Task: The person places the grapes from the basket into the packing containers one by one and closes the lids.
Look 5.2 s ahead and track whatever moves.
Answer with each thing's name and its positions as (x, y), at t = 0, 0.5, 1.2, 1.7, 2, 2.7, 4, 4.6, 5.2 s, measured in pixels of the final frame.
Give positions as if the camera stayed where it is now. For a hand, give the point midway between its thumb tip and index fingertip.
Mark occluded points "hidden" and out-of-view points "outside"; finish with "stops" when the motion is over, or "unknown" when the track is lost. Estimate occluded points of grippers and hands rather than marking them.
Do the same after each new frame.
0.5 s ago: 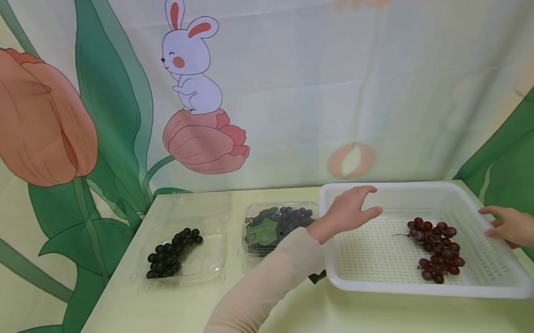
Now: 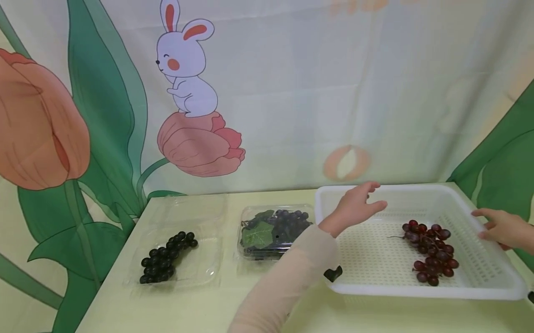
left hand: (364, 190) (372, 196) (378, 216) (389, 224) (391, 226) (394, 233) (391, 239) stops

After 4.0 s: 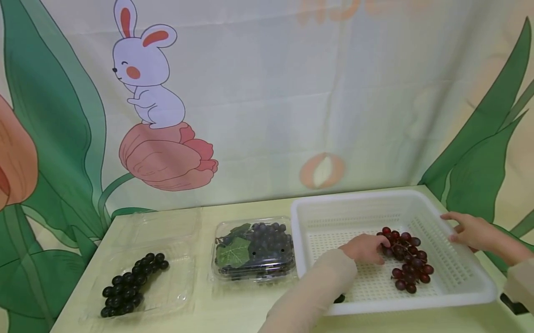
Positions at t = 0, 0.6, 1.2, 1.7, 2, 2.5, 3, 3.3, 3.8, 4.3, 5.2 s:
bunch of red grapes: (407, 257) (407, 257) (408, 258) (408, 260) (408, 261) (409, 262) (407, 264) (406, 266) (406, 265) (402, 267) (400, 266)

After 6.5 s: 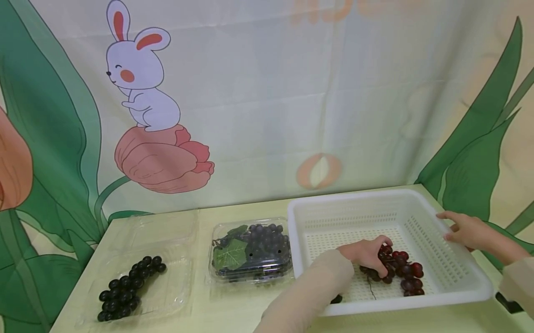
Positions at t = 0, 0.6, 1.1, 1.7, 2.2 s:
bunch of red grapes: (395, 265) (395, 265) (391, 261) (386, 254) (373, 242)
left hand: (370, 250) (370, 248) (368, 241) (366, 233) (357, 221)

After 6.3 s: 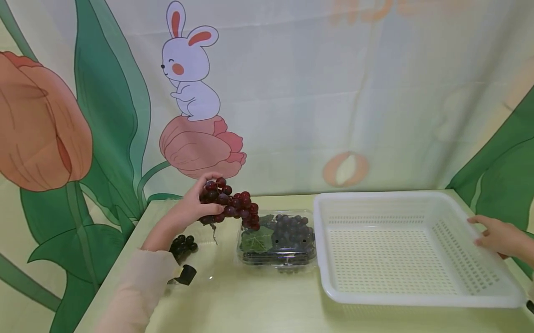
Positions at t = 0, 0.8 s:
bunch of red grapes: (229, 203) (187, 218)
left hand: (223, 189) (187, 202)

